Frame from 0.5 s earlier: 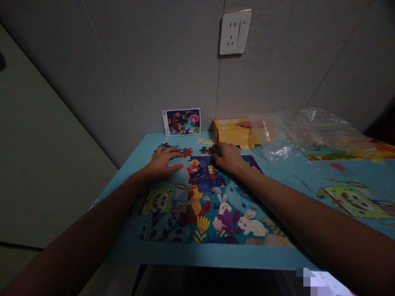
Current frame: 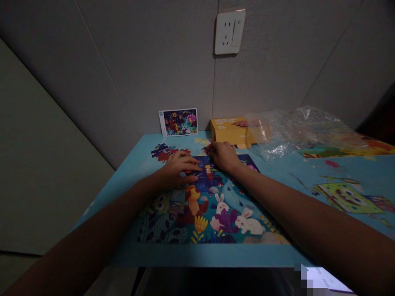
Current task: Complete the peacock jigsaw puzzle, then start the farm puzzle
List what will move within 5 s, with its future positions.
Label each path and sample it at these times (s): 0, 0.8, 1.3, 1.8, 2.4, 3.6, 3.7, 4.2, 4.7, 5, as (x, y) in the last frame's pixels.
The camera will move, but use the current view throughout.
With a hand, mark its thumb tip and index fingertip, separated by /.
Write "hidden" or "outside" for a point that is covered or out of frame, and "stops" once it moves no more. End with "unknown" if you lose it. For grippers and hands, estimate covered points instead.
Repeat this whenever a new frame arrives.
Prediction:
dark blue puzzle piece: (207, 150) (208, 151) (211, 151) (185, 162) (177, 169) stops
left hand: (196, 179)/(200, 171) (181, 164)/(188, 164) (181, 164)/(187, 165) (186, 169)/(188, 158) (184, 176)/(180, 169) (186, 179)/(184, 168) stops
right hand: (209, 152)/(207, 150) (207, 154)/(205, 149) (213, 147)/(208, 143) (195, 164)/(190, 156) (199, 168)/(193, 167) (194, 176)/(189, 176) stops

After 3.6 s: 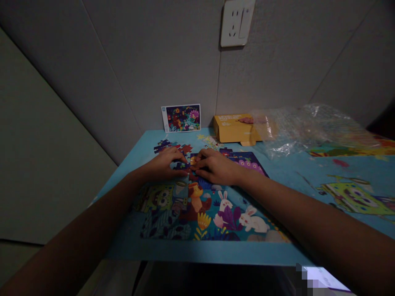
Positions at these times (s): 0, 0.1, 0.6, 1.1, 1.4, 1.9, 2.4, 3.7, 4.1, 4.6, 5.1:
left hand: (189, 176)/(186, 165) (189, 175)/(187, 165) (187, 176)/(188, 164) (189, 177)/(187, 166) (189, 176)/(188, 166) (188, 176)/(188, 166) (188, 175)/(188, 165) (180, 157)/(179, 147) (172, 154)/(174, 149) stops

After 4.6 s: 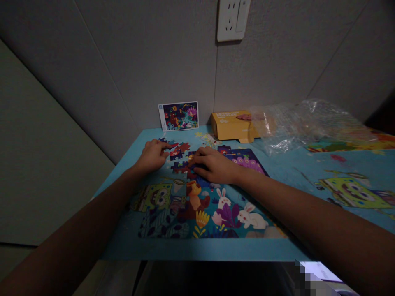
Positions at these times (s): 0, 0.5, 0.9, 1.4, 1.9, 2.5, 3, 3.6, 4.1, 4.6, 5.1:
left hand: (167, 153)/(172, 147) (168, 153)/(172, 149) (170, 155)/(174, 150) (172, 155)/(175, 151) (177, 156)/(178, 151) (184, 164)/(186, 162) (185, 177)/(185, 166) (180, 159)/(174, 161) (175, 158)/(172, 151) (171, 158)/(161, 155) (168, 157)/(158, 155)
right hand: (195, 170)/(189, 167) (195, 170)/(189, 167) (195, 170)/(189, 167) (195, 170)/(189, 167) (195, 170)/(189, 167) (195, 169)/(191, 168) (196, 169)/(190, 168) (198, 170)/(198, 172) stops

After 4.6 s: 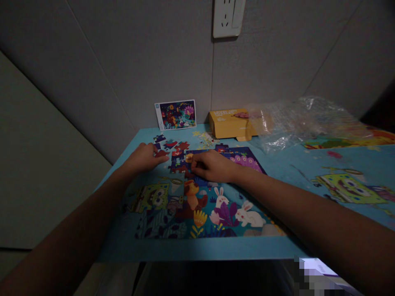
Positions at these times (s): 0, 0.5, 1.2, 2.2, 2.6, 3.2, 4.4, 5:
reddish-brown puzzle piece: (160, 154) (160, 153) hidden (186, 162) stops

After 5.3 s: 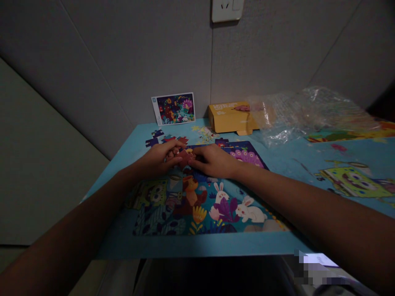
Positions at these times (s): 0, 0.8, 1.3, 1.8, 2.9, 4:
reddish-brown puzzle piece: (186, 158) (187, 158) (186, 158) (185, 158) (181, 154) (172, 169)
left hand: (183, 159)/(184, 150) (183, 159)/(184, 152) (183, 159)/(184, 152) (181, 158)/(184, 152) (185, 161)/(186, 147) (175, 164)/(175, 162)

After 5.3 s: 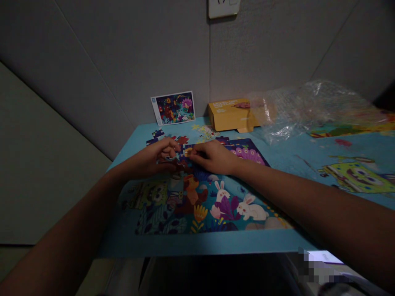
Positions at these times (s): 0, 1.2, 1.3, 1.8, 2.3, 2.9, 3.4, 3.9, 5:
reddish-brown puzzle piece: (173, 167) (175, 171) (175, 173) stops
left hand: (178, 169)/(179, 155) (176, 183)/(177, 169) (170, 189)/(178, 165) (171, 188)/(175, 171) (174, 187)/(182, 170) (175, 187)/(183, 176) (173, 186)/(183, 178) (173, 187)/(180, 179) (173, 183)/(179, 171)

